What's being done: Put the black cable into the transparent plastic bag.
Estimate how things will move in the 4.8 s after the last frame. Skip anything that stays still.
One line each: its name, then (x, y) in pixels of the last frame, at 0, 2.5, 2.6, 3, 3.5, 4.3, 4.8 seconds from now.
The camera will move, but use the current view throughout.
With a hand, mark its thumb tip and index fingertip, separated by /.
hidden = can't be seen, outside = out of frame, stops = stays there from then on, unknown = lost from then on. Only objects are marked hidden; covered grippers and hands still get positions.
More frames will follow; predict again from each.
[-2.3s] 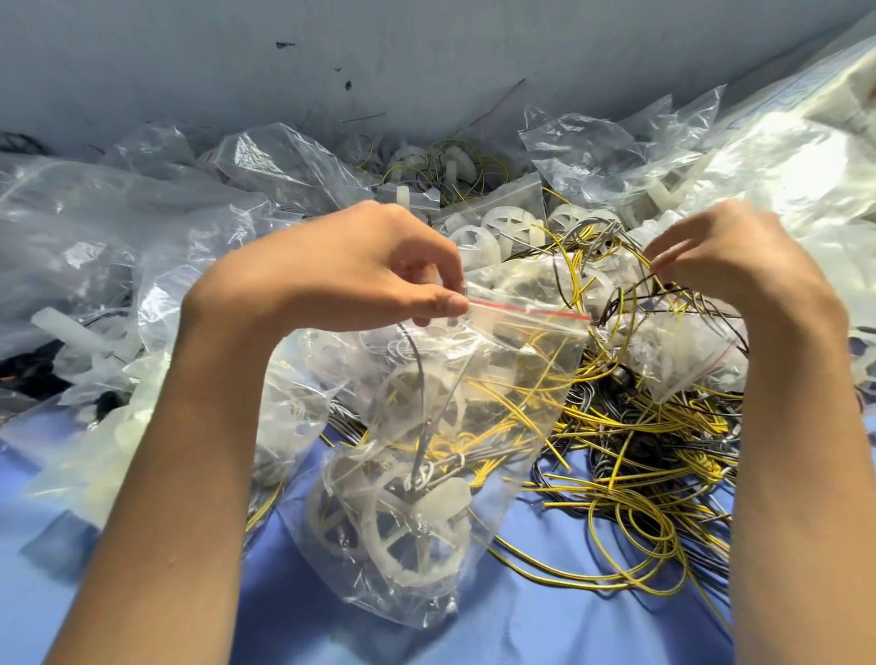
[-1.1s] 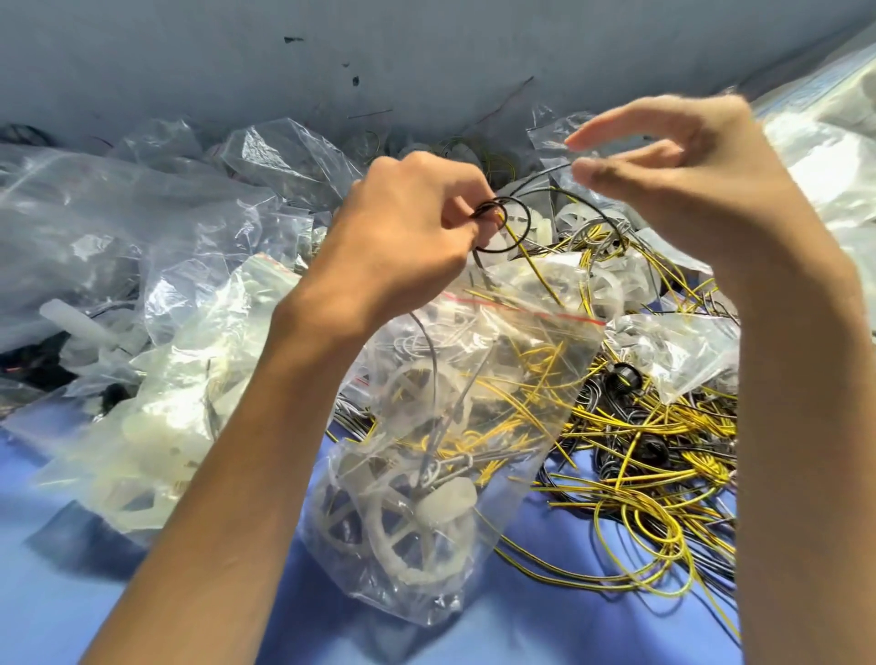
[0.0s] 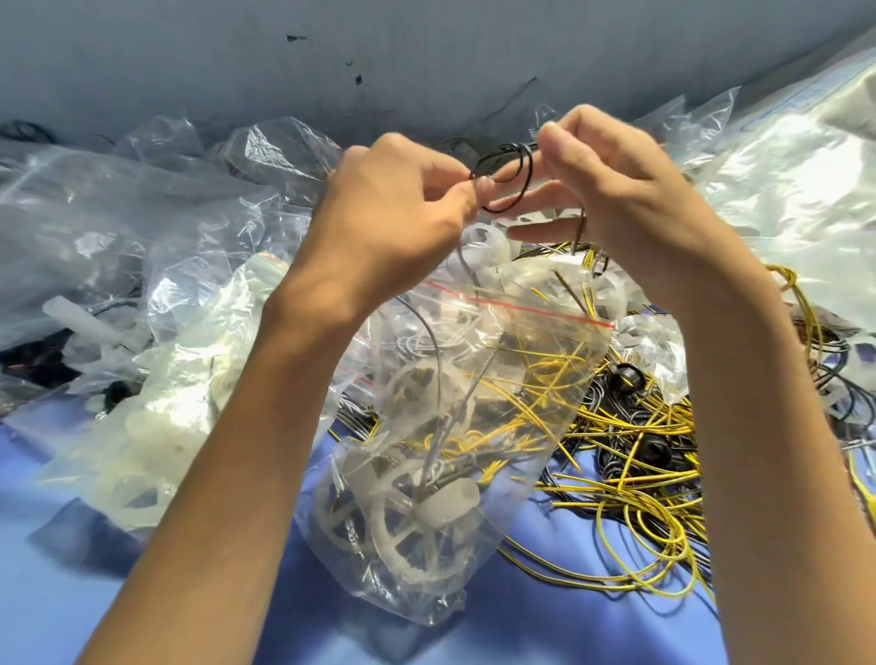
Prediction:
transparent zip bag with white wheels: (445, 452) (449, 454) (447, 454) (450, 453) (413, 451) (415, 454) (429, 455)
black cable: (509, 178) (504, 410) (501, 409) (488, 405) (443, 408) (447, 410) (457, 410)
yellow cable: hidden hidden hidden hidden (546, 374) (547, 377) (616, 238)
left hand: (487, 174)/(473, 209) (541, 278)/(517, 283) (541, 274)/(518, 292) (494, 278)/(454, 295) (395, 295)/(395, 299) (398, 295)/(379, 301) (436, 296)/(444, 290)
right hand: (530, 137)/(542, 171) (472, 346)/(468, 341) unknown

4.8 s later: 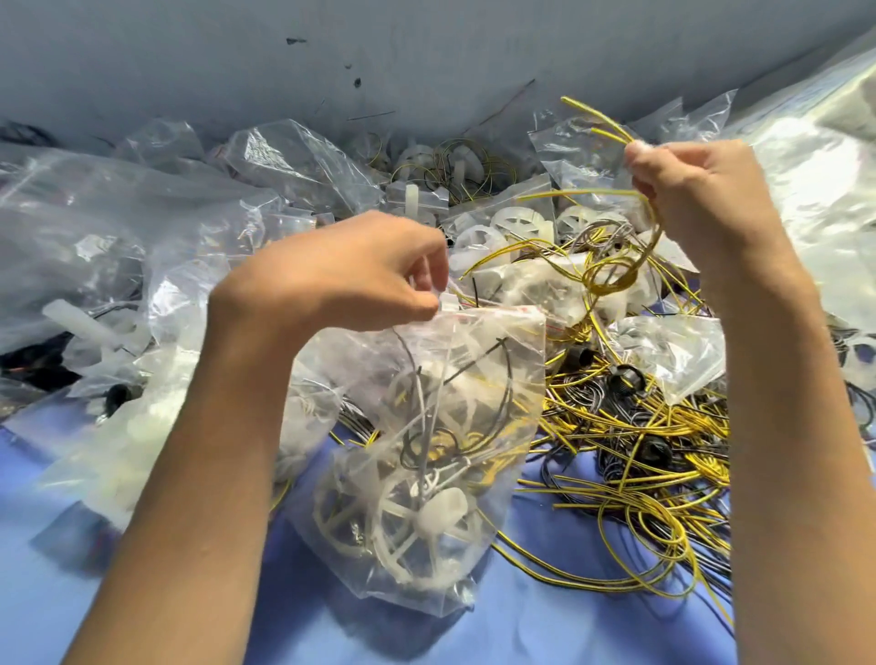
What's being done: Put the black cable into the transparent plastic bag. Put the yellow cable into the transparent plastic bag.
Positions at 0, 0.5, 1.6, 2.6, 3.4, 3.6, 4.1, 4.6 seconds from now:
transparent zip bag with white wheels: (431, 457) (439, 454) (439, 454) (444, 441) (449, 441) (452, 438) (450, 440) (438, 441)
black cable: (458, 411) (473, 416) (473, 416) (474, 411) (489, 421) (491, 414) (489, 413) (470, 411)
yellow cable: (616, 240) (578, 245) (495, 157) (508, 411) (482, 455) (470, 441) (467, 440) (457, 430)
left hand: (437, 298)/(446, 292) (562, 302)/(566, 265) (462, 163)/(469, 161) (499, 292)/(488, 288) (510, 285)/(503, 276) (506, 279)/(499, 271) (524, 260)/(483, 291) (463, 275)/(382, 292)
right hand: (627, 141)/(641, 198) (602, 143)/(597, 173) (528, 176)/(511, 168) (496, 331)/(512, 342) (486, 379)/(456, 369) (479, 353)/(454, 336) (487, 294)/(471, 295) (563, 341)/(566, 341)

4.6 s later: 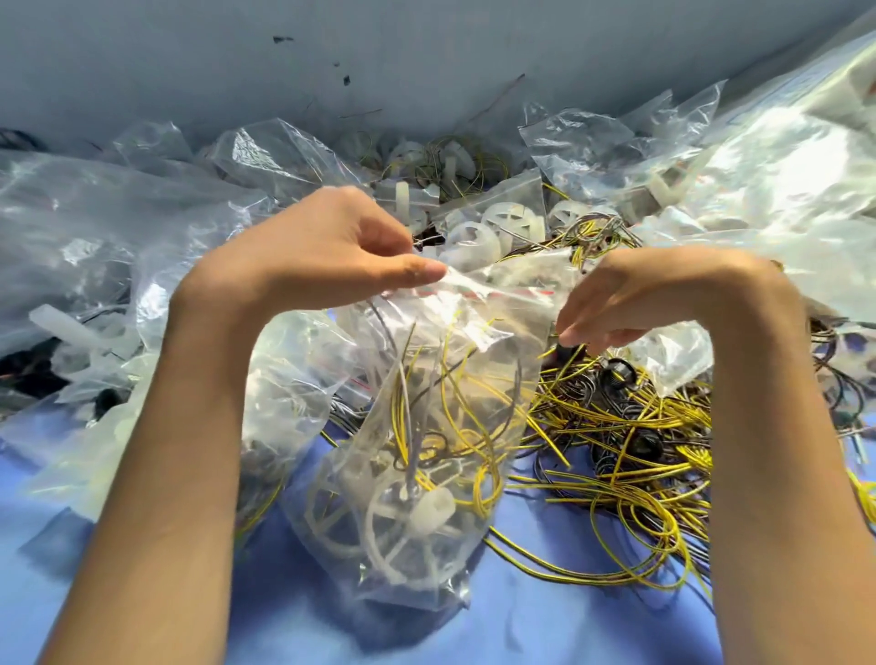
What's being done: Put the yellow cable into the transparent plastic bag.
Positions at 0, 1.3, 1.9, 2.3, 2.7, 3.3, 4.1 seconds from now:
transparent zip bag with white wheels: (424, 439) (427, 443) (430, 441) (429, 434) (428, 430) (418, 414) (446, 417)
black cable: (458, 409) (464, 410) (471, 404) (466, 406) (468, 411) (454, 391) (474, 383)
yellow cable: (445, 428) (451, 429) (453, 427) (450, 427) (448, 427) (437, 411) (449, 417)
small black round part: (564, 355) hidden (529, 235) (495, 237) (455, 358) (433, 357) hidden
left hand: (448, 271)/(367, 290) (464, 273)/(389, 298) (483, 279)/(450, 302) (517, 281)/(486, 286) (526, 263)/(514, 270) (477, 215)/(429, 234) (469, 348)/(395, 322)
right hand: (553, 336)/(556, 336) (560, 363)/(558, 331) (520, 258)/(514, 233) (500, 251)/(471, 272) (476, 264)/(448, 302) (509, 299)/(531, 312) (496, 315)/(506, 304)

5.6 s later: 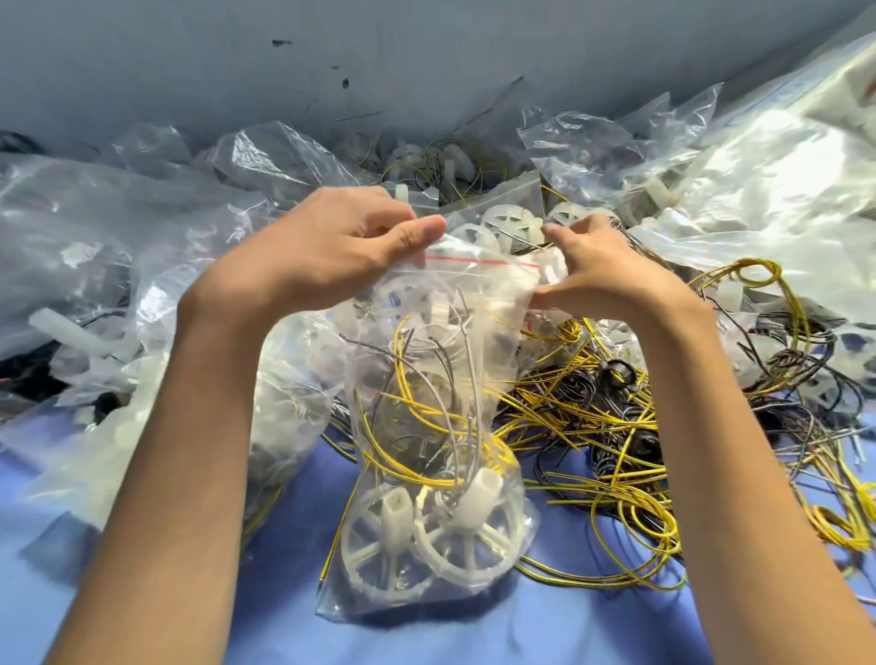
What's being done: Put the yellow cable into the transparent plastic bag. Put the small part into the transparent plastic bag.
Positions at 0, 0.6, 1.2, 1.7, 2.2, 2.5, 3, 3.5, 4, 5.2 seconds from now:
small zip bag of metal parts: (547, 281) (543, 253) (563, 228) (522, 208) (502, 202) (531, 195) (472, 202) (465, 235) (514, 219) (522, 244)
left hand: (447, 216)/(426, 268) (520, 237)/(507, 217) (555, 257)/(529, 206) (533, 253)/(521, 150) (514, 256)/(492, 169) (523, 232)/(514, 155) (477, 235)/(455, 165) (474, 237)/(481, 223) (489, 240)/(479, 217) (426, 238)/(453, 243)
right hand: (513, 300)/(534, 227) (560, 201)/(564, 221) (578, 140)/(596, 174) (522, 169)/(504, 150) (513, 192)/(482, 178) (529, 184)/(500, 162) (502, 173)/(473, 183) (477, 287)/(479, 230) (536, 260)/(514, 217) (574, 146)/(515, 154)

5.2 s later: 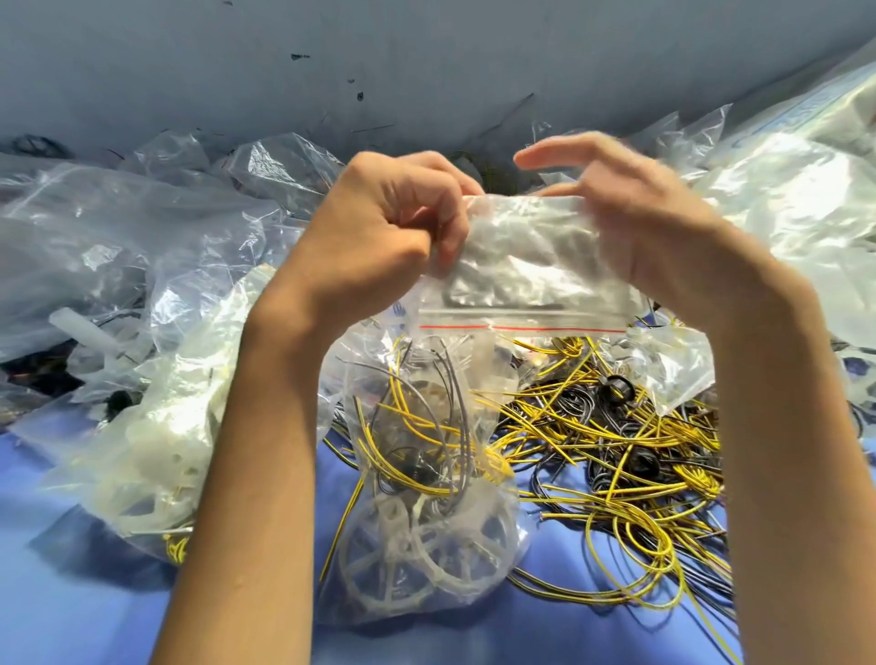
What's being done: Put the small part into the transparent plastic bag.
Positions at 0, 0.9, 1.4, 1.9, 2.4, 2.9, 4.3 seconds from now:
transparent zip bag with white wheels: (424, 463) (424, 463) (424, 463) (428, 456) (437, 439) (444, 453) (438, 457)
yellow cable: (415, 446) (415, 446) (415, 446) (422, 450) (430, 431) hidden hidden
small zip bag of metal parts: (520, 263) (464, 189) (503, 208) (505, 298) (454, 352) (446, 473) (430, 466)
left hand: (429, 253)/(454, 261) (477, 213)/(441, 217) (457, 258)/(443, 269) (482, 326)/(483, 325) (490, 279)/(478, 276) (495, 287)/(468, 275) (363, 310)/(368, 332)
right hand: (570, 173)/(515, 178) (460, 224)/(479, 161) (477, 233)/(493, 195) (474, 273)/(477, 314) (454, 357)/(479, 366) (445, 376)/(411, 368) (529, 299)/(523, 312)

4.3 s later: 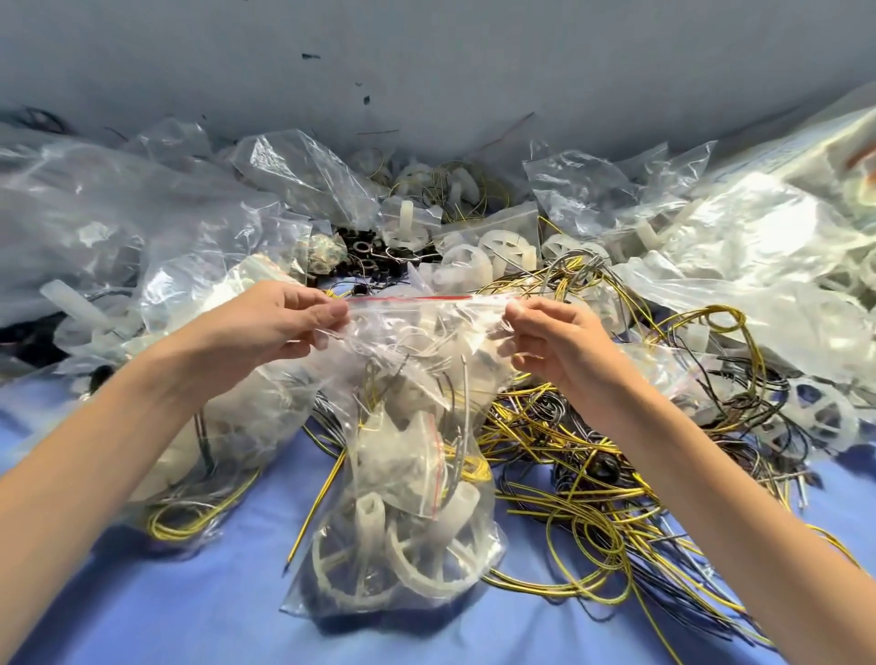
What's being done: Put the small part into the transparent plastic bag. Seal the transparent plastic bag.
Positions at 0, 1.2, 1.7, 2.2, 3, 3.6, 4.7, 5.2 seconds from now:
transparent zip bag with white wheels: (411, 452) (407, 445) (407, 444) (404, 451) (404, 456) (413, 362) (700, 211) (706, 208)
small zip bag of metal parts: (401, 459) (400, 464) (400, 464) (401, 465) (419, 490) (412, 369) hidden hidden
plastic bag filled with white parts and cables: (219, 411) (219, 411) (219, 411) (219, 411) (219, 411) (219, 411) (207, 416) (337, 334)
left hand: (349, 307)/(353, 328) (364, 293)/(366, 303) (384, 302)/(388, 299) (413, 313)/(415, 302) (431, 388)/(397, 348) (431, 417)/(429, 359) (279, 363)/(257, 302) (347, 197)/(352, 184)
right hand: (506, 308)/(500, 320) (502, 309)/(490, 311) (482, 314)/(472, 328) (444, 310)/(438, 316) (422, 336)/(447, 378) (452, 321)/(473, 272) (598, 256)/(621, 241) (276, 411)/(330, 219)

